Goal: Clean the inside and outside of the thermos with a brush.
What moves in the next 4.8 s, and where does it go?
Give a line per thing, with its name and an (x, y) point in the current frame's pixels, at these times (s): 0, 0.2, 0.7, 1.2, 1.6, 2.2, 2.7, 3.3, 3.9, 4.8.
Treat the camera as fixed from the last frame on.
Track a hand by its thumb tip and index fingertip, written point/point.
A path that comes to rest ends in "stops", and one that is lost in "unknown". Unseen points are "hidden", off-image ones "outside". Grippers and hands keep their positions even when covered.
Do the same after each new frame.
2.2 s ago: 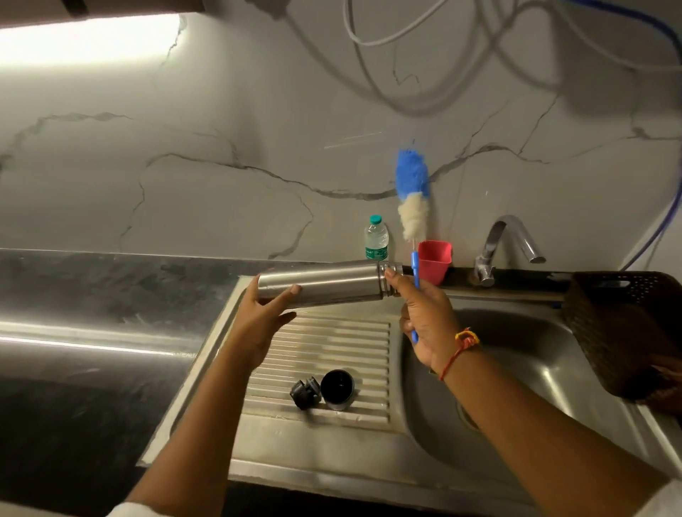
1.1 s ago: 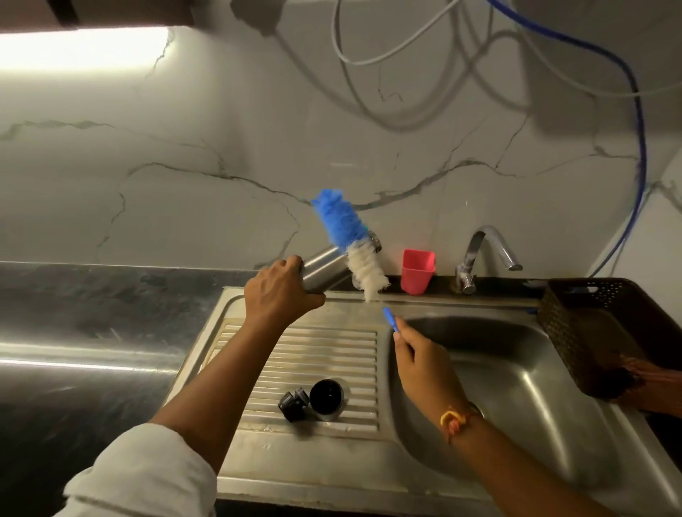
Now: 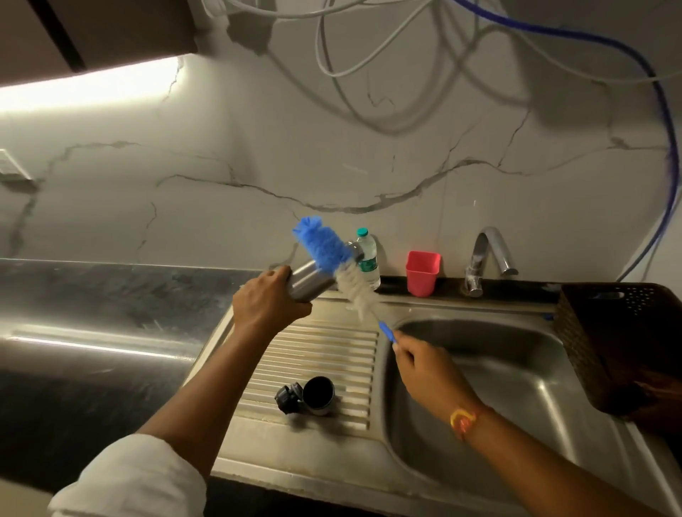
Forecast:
steel thermos body: (314, 277) (314, 278) (276, 273) (293, 284) (297, 289) (303, 293) (271, 278) (286, 295) (302, 307) (295, 278)
blue and white bottle brush: (364, 304) (363, 294) (361, 296) (346, 273) (343, 285) (336, 296) (334, 310) (331, 278) (345, 257) (330, 303)
left hand: (311, 304)/(293, 278) (305, 303)/(283, 282) (270, 267)/(306, 289) (289, 276)/(326, 301) (297, 282)/(325, 306) (295, 308)/(295, 295) (274, 292)/(272, 287) (304, 307)/(300, 293) (263, 315)/(276, 290) (250, 277)/(259, 283)
right hand: (395, 338)/(388, 323) (394, 340)/(387, 326) (392, 340)/(384, 321) (373, 318)/(368, 296) (369, 330)/(363, 310) (362, 331)/(344, 322) (358, 346)/(340, 343) (309, 316)/(332, 302) (338, 293)/(351, 280) (360, 347)/(356, 329)

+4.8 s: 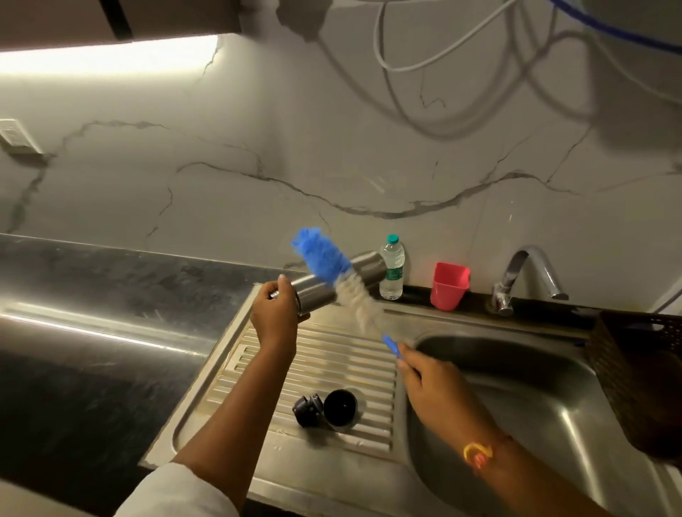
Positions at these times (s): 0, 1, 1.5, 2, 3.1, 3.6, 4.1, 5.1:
steel thermos body: (328, 284) (299, 296) (329, 275) (304, 272) (311, 297) (313, 318) (314, 310) (334, 310)
blue and white bottle brush: (368, 316) (391, 333) (369, 312) (373, 319) (383, 356) (363, 323) (375, 325) (379, 337)
left hand: (280, 279)/(290, 286) (251, 298)/(259, 302) (303, 314)/(326, 317) (277, 310)/(299, 310) (260, 323)/(273, 322) (261, 317)/(273, 322) (265, 313)/(277, 317) (281, 332)/(291, 331)
right hand: (402, 367)/(395, 345) (436, 388)/(426, 362) (409, 363)/(401, 337) (413, 378)/(404, 355) (418, 398)/(394, 398) (388, 362)/(375, 363) (405, 366)/(392, 367) (398, 375)/(381, 372)

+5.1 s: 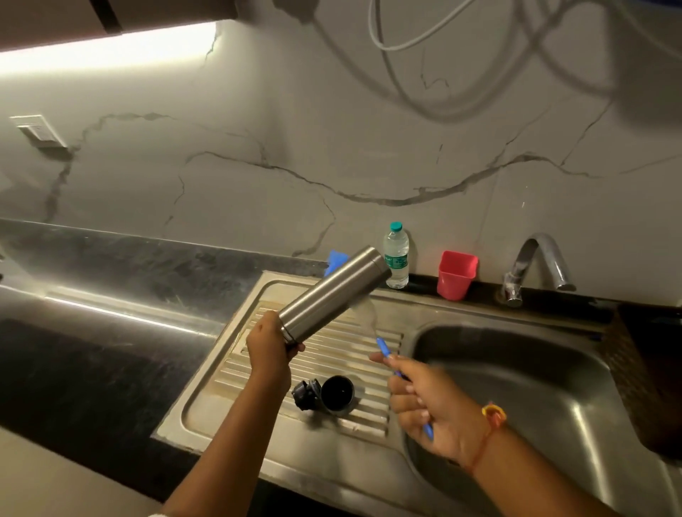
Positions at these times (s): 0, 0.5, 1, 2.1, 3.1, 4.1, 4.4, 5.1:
steel thermos body: (330, 297) (329, 298) (299, 307) (326, 326) (304, 312) (318, 308) stops
blue and white bottle brush: (371, 325) (374, 315) (394, 327) (404, 321) (382, 304) (363, 319) (365, 320) (397, 303)
left hand: (277, 318)/(288, 318) (271, 319)/(280, 319) (250, 325)/(259, 328) (268, 325)/(277, 330) (255, 326)/(260, 326) (270, 320)/(278, 320) (276, 315)/(285, 318) (268, 317)/(278, 317)
right hand: (388, 363)/(372, 360) (395, 357)/(369, 342) (416, 360)/(393, 357) (429, 359)/(410, 363) (409, 339)/(391, 343) (388, 367)/(383, 371) (394, 363)/(394, 371) (415, 339)/(407, 343)

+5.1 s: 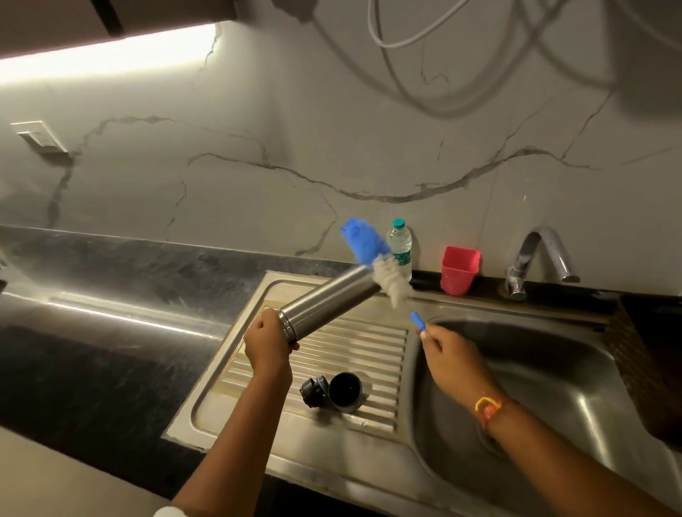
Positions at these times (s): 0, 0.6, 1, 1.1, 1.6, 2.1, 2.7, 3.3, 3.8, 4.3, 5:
steel thermos body: (326, 303) (319, 309) (303, 302) (301, 291) (303, 271) (317, 276) (309, 292) (302, 309) (318, 317) (300, 311) (320, 321)
blue and white bottle brush: (403, 298) (384, 322) (378, 315) (379, 307) (320, 325) (311, 349) (388, 317) (376, 327) (378, 306) (397, 326) (410, 348)
left hand: (275, 316)/(285, 315) (274, 295)/(280, 304) (243, 306)/(250, 310) (246, 313)/(255, 312) (279, 318)/(294, 311) (276, 317)/(286, 314) (250, 304)/(258, 306) (249, 309)/(258, 312) (260, 310)/(269, 315) (256, 281)/(262, 293) (331, 282)/(310, 278)
right hand: (421, 334)/(413, 338) (389, 354)/(390, 374) (395, 340)/(390, 349) (393, 339)/(385, 347) (343, 356)/(325, 358) (345, 364)/(327, 371) (407, 351)/(389, 350) (402, 360)/(384, 365) (401, 345)/(384, 349) (415, 359)/(404, 362) (430, 380)/(428, 381)

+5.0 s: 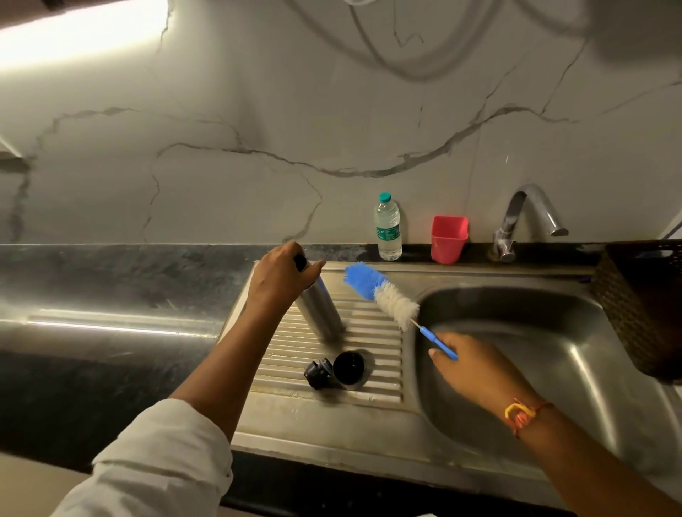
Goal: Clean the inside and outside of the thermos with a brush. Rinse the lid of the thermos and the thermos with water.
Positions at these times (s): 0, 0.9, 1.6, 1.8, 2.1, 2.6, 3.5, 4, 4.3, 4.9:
blue and white bottle brush: (410, 319) (460, 242) (485, 193) (480, 194) (473, 195) (462, 198) (464, 191) stops
steel cup lid with black interior: (350, 369) (350, 369) (350, 369) (350, 369) hidden hidden hidden (351, 369) (353, 363) (485, 308)
left hand: (324, 263)/(302, 261) (418, 267)/(401, 232) (438, 259)/(418, 228) (437, 258)/(417, 229) (438, 261)/(418, 233) (439, 265)/(417, 234) (416, 294)/(397, 263) (339, 392)/(323, 363) (346, 390)/(331, 354) (481, 300)/(483, 310)
right hand: (433, 347)/(432, 348) (510, 248)/(506, 241) (511, 146)/(508, 151) unknown

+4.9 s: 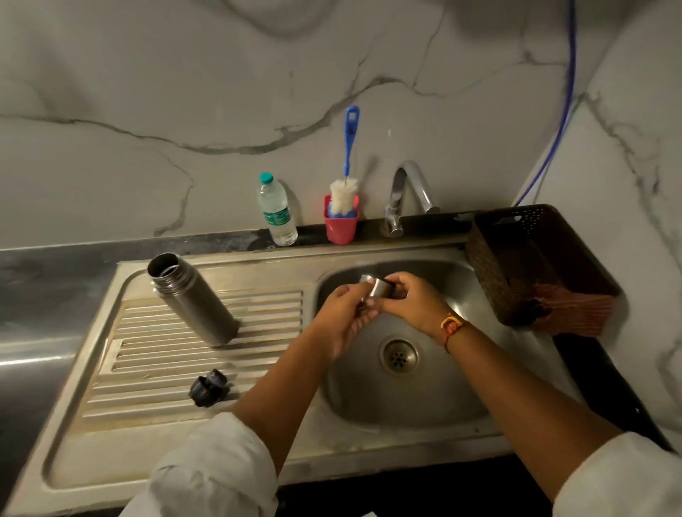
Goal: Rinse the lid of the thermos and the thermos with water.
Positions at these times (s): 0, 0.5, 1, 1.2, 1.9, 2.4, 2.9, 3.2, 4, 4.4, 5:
steel cup lid with black interior: (377, 288) (387, 269) (405, 270) (419, 281) (408, 264) (412, 276) (425, 269) (416, 272) (424, 261) (419, 270) (308, 328)
left hand: (370, 282)/(375, 291) (384, 258)/(386, 271) (398, 256)/(410, 264) (413, 261)/(421, 264) (389, 263)/(402, 264) (383, 267)/(398, 270) (420, 263)/(417, 254) (402, 259)/(404, 259) (400, 231)/(403, 225) (384, 272)/(386, 255) (273, 343)/(274, 324)
right hand: (369, 305)/(382, 284) (408, 241)/(402, 218) (412, 253)/(403, 257) (415, 253)/(399, 266) (398, 267)/(407, 250) (402, 288)/(410, 259) (428, 256)/(408, 270) (413, 253)/(408, 265) (410, 269)/(419, 258) (414, 287)/(420, 262) (293, 346)/(300, 315)

